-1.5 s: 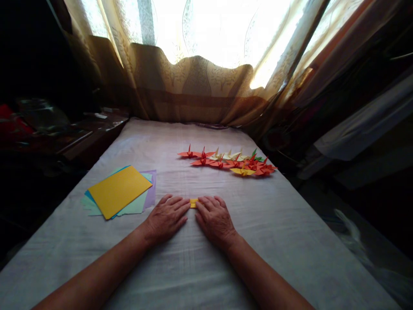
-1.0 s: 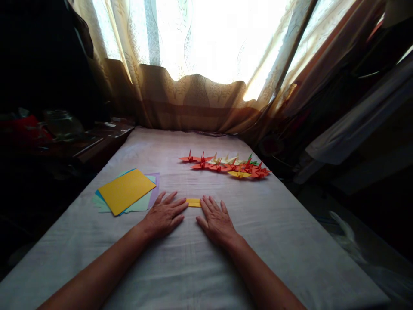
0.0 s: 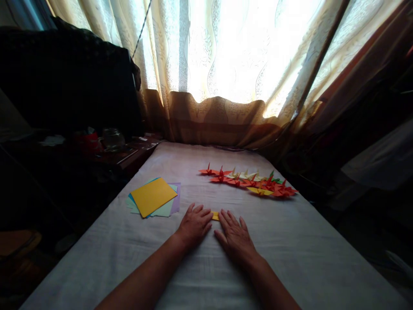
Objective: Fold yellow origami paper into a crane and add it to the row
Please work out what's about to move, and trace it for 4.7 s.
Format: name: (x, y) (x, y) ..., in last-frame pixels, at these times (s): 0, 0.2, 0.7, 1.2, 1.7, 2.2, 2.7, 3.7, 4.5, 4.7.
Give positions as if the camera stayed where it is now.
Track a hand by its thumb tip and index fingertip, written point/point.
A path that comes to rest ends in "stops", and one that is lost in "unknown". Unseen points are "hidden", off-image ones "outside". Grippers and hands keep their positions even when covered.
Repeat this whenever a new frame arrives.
partly folded yellow origami paper: (216, 216) (218, 216) (216, 215) (210, 215) (210, 215) (211, 216) (210, 218) (208, 234) (207, 228) (206, 227)
left hand: (211, 224)/(215, 216) (212, 225)/(215, 217) (210, 230)/(212, 215) (198, 227)/(201, 215) (195, 223)/(199, 216) (197, 225)/(202, 220) (202, 228)/(206, 231) (205, 221)/(206, 220) (207, 213)/(204, 213) (208, 211)/(204, 212)
right hand: (216, 229)/(217, 214) (220, 223)/(223, 210) (217, 225)/(220, 211) (218, 226)/(220, 212) (219, 226)/(221, 212) (216, 224)/(214, 216) (215, 224)/(209, 215) (212, 239)/(201, 229) (213, 241)/(203, 234) (214, 244)/(204, 238)

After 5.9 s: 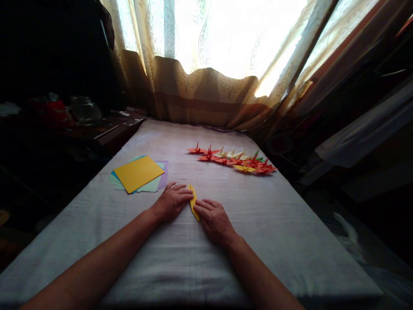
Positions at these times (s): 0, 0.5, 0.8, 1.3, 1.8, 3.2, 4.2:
right hand: (200, 214)/(190, 207) (202, 214)/(192, 206) (199, 212)/(191, 207) (201, 217)/(192, 206) (200, 212)/(192, 206) (195, 194)/(194, 199) (195, 196)/(195, 201)

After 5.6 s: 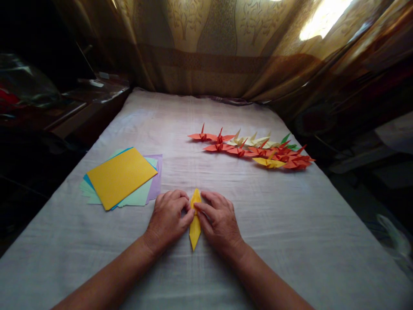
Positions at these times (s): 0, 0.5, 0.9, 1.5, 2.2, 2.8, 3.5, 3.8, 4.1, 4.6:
left hand: (191, 208)/(188, 213) (192, 209)/(195, 204) (193, 209)/(196, 204) (192, 207)/(198, 202) (201, 200)/(198, 199) (200, 190)/(195, 192) (191, 192)/(191, 194) (182, 199)/(190, 196) (187, 209)/(192, 207) (189, 211)/(196, 204)
right hand: (200, 211)/(193, 206) (198, 214)/(193, 204) (202, 223)/(195, 212) (200, 225)/(193, 213) (200, 226)/(193, 212) (200, 226)/(194, 213) (199, 226)/(192, 212) (198, 215)/(191, 209) (199, 208)/(193, 205) (201, 211)/(194, 201)

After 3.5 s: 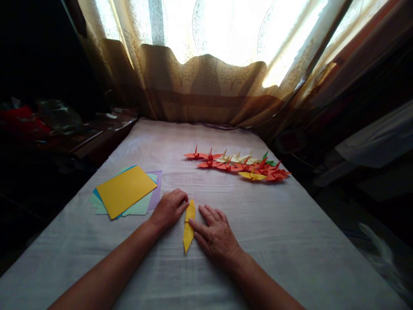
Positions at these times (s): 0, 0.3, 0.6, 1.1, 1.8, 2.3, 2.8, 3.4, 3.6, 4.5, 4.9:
partly folded yellow origami paper: (189, 225) (189, 222) (189, 222) (190, 222) (194, 210) (191, 218) (189, 218) (194, 215) (194, 215) (192, 208) (194, 204)
left hand: (187, 203)/(186, 204) (179, 208)/(186, 205) (183, 218)/(188, 215) (184, 219)/(191, 213) (187, 216)/(188, 210) (181, 211)/(186, 214) (189, 210)/(195, 208) (191, 226)/(194, 221) (192, 222)/(193, 221) (189, 216)/(191, 216) (191, 211)/(189, 215)
right hand: (194, 234)/(188, 221) (193, 223)/(187, 219) (194, 217)/(188, 214) (196, 220)/(189, 210) (196, 212)/(190, 211) (210, 213)/(199, 195) (193, 223)/(189, 224) (195, 224)/(193, 221) (198, 222)/(194, 217) (197, 212)/(195, 216) (196, 211)/(196, 217)

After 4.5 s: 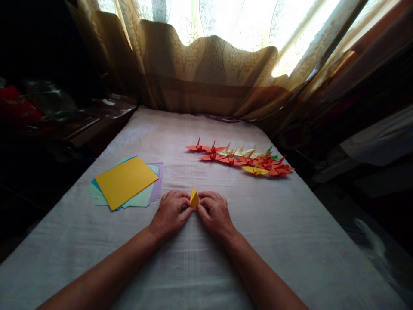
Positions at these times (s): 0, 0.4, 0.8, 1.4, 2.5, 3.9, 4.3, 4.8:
left hand: (190, 208)/(192, 208) (193, 203)/(191, 207) (191, 204)/(190, 199) (193, 204)/(199, 195) (191, 201)/(198, 191) (191, 208)/(196, 190) (190, 208)/(196, 189) (191, 208)/(193, 187)
right hand: (199, 205)/(197, 208) (197, 204)/(198, 209) (198, 203)/(199, 207) (198, 204)/(198, 202) (197, 220)/(191, 207) (203, 210)/(197, 199) (205, 205)/(200, 201) (203, 208)/(200, 200)

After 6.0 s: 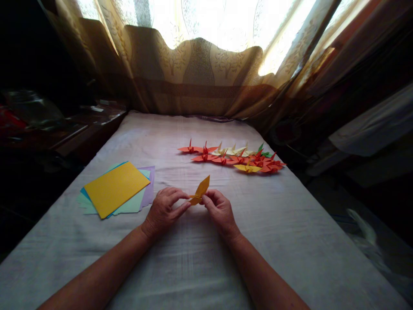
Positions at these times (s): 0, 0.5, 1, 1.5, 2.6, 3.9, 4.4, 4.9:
partly folded yellow origami paper: (199, 193) (196, 197) (196, 196) (199, 196) (195, 209) (186, 194) stops
left hand: (189, 202)/(189, 199) (191, 203)/(192, 202) (189, 203)/(192, 197) (188, 204)/(194, 199) (189, 207)/(193, 202) (178, 190)/(180, 185) (185, 202)/(192, 197) (180, 201)/(186, 193)
right hand: (202, 195)/(201, 196) (200, 196)/(199, 196) (201, 195)/(201, 194) (203, 195)/(203, 189) (197, 203)/(192, 194) (194, 188)/(192, 187) (196, 191)/(194, 195) (192, 197)/(191, 194)

